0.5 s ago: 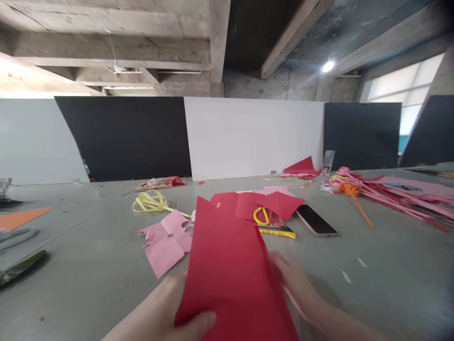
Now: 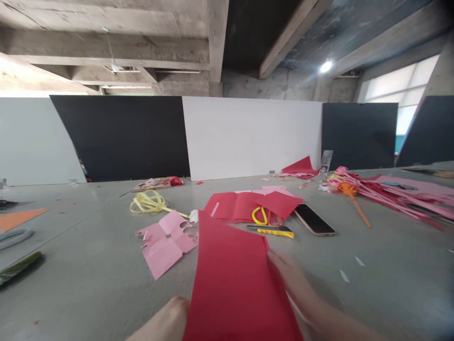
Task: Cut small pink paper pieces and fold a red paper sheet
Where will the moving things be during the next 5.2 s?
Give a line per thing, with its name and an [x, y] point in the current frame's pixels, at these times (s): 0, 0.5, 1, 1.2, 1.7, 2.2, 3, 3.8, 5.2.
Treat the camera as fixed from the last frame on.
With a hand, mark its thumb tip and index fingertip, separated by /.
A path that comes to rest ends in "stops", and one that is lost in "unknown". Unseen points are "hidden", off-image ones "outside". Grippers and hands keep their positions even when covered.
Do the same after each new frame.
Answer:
large red paper sheet: [236, 286] [240, 276] [216, 277] [222, 272] [226, 266] [234, 271] [227, 267] [228, 273] [221, 314]
right hand: [267, 252]/[256, 255] [281, 236]/[269, 235] [261, 259]/[259, 257] [262, 260]/[260, 263] [268, 249]/[263, 253] [270, 250]/[268, 254] [257, 211]/[260, 216] [250, 243]/[259, 248] [242, 296]/[238, 304]

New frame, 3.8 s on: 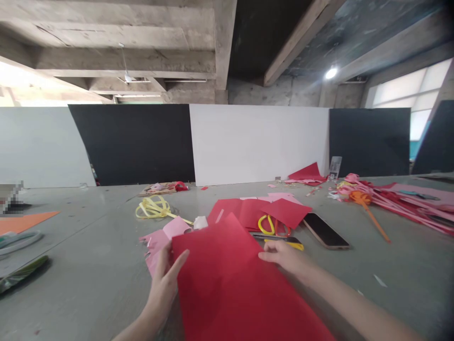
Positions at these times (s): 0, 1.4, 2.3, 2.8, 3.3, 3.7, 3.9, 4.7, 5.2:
large red paper sheet: [234, 286] [227, 334] [229, 327] [228, 319] [230, 326] [231, 319] [230, 318] [237, 331] [246, 323]
left hand: [187, 248]/[181, 237] [217, 313]/[230, 325] [212, 308]/[217, 320] [209, 293]/[213, 304] [212, 296]/[217, 308] [210, 286]/[211, 298] [208, 284]/[208, 297] [209, 302]/[213, 314] [203, 299]/[203, 309]
right hand: [258, 254]/[267, 260] [249, 314]/[245, 323] [271, 299]/[267, 301] [261, 265]/[254, 267] [272, 287]/[281, 296] [285, 268]/[289, 282] [287, 259]/[292, 271] [261, 288]/[262, 298] [273, 274]/[276, 284]

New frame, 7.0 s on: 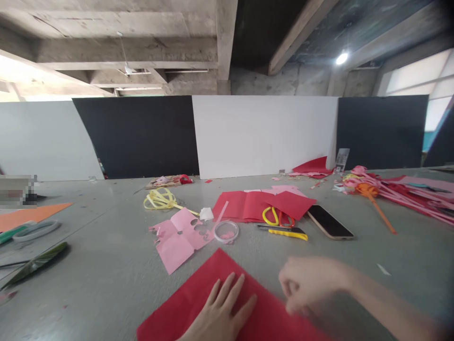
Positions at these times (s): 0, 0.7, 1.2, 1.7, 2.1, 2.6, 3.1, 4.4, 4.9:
left hand: [248, 338]/[258, 298] outside/[275, 309] outside outside [265, 318]/[264, 285] [272, 316]/[263, 269] [272, 321]/[261, 273] [276, 318]/[262, 272] [264, 296]/[255, 260]
right hand: [291, 309]/[300, 308] [261, 274]/[256, 277] [266, 268]/[259, 264] [259, 256]/[260, 262] [260, 252]/[258, 260] [262, 251]/[257, 259] [260, 251]/[258, 260] [259, 252]/[261, 262] [260, 250]/[260, 257]

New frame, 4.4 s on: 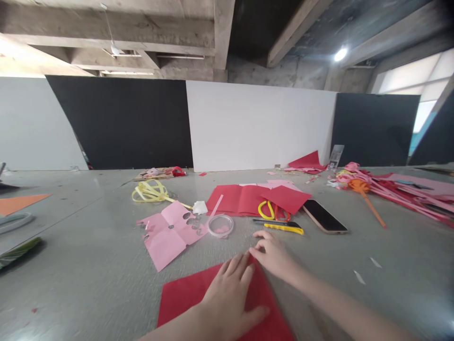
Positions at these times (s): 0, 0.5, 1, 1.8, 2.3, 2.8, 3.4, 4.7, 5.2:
large red paper sheet: [219, 301] [220, 299] [230, 293] [228, 298] [223, 303] [227, 301] stops
left hand: [270, 315]/[256, 268] [258, 292]/[249, 255] [238, 243]/[238, 249] [245, 241]/[248, 247] [245, 249]/[247, 257] [244, 246]/[246, 253] [244, 248]/[247, 258] [243, 245]/[243, 257] [244, 249]/[241, 266]
right hand: [253, 247]/[255, 257] [254, 245]/[254, 252] [256, 229]/[257, 238] [251, 234]/[250, 248] [250, 248]/[255, 254] [248, 244]/[253, 252] [251, 247]/[255, 255] [249, 247]/[251, 251] [250, 248]/[254, 254]

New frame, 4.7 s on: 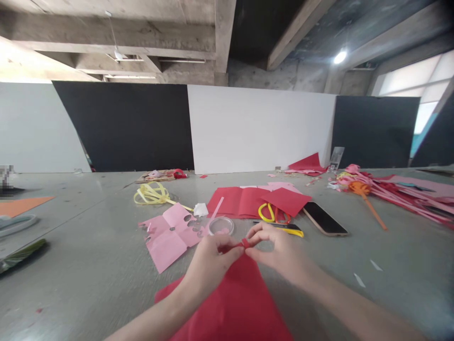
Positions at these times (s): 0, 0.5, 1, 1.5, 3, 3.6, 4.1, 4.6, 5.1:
large red paper sheet: [228, 302] [229, 302] [229, 301] [221, 303] [213, 287] [212, 286] [207, 283] [210, 286] [209, 290]
left hand: [242, 247]/[243, 258] [244, 251]/[241, 267] [244, 247]/[240, 262] [237, 250]/[239, 251] [263, 311]/[251, 262] [252, 296]/[251, 263] [238, 287]/[250, 264] [252, 303]/[245, 261] [257, 307]/[250, 266]
right hand: [249, 249]/[251, 253] [250, 250]/[253, 256] [247, 246]/[250, 254] [252, 258]/[253, 263] [253, 249]/[254, 259] [254, 252]/[254, 262] [249, 256]/[250, 262] [250, 250]/[249, 257] [252, 249]/[249, 257]

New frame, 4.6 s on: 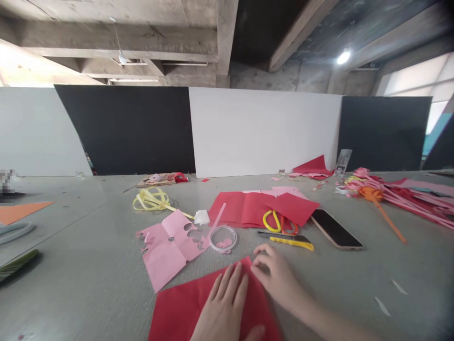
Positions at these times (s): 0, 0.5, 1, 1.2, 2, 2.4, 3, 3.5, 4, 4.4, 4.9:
large red paper sheet: [211, 307] [210, 312] [211, 316] [213, 319] [215, 322] stops
left hand: [258, 329]/[250, 277] [264, 335]/[255, 283] outside/[256, 279] outside/[255, 278] [273, 340]/[252, 278] [272, 339]/[251, 278] [272, 338]/[252, 277] [271, 336]/[252, 277] stops
right hand: [255, 265]/[254, 273] [257, 263]/[254, 272] [256, 265]/[257, 278] [256, 265]/[257, 278] [255, 265]/[256, 279] [257, 267]/[256, 279] [256, 269]/[256, 281] [257, 270]/[257, 281] [257, 271]/[258, 284] [258, 272]/[259, 285] [257, 276]/[259, 287]

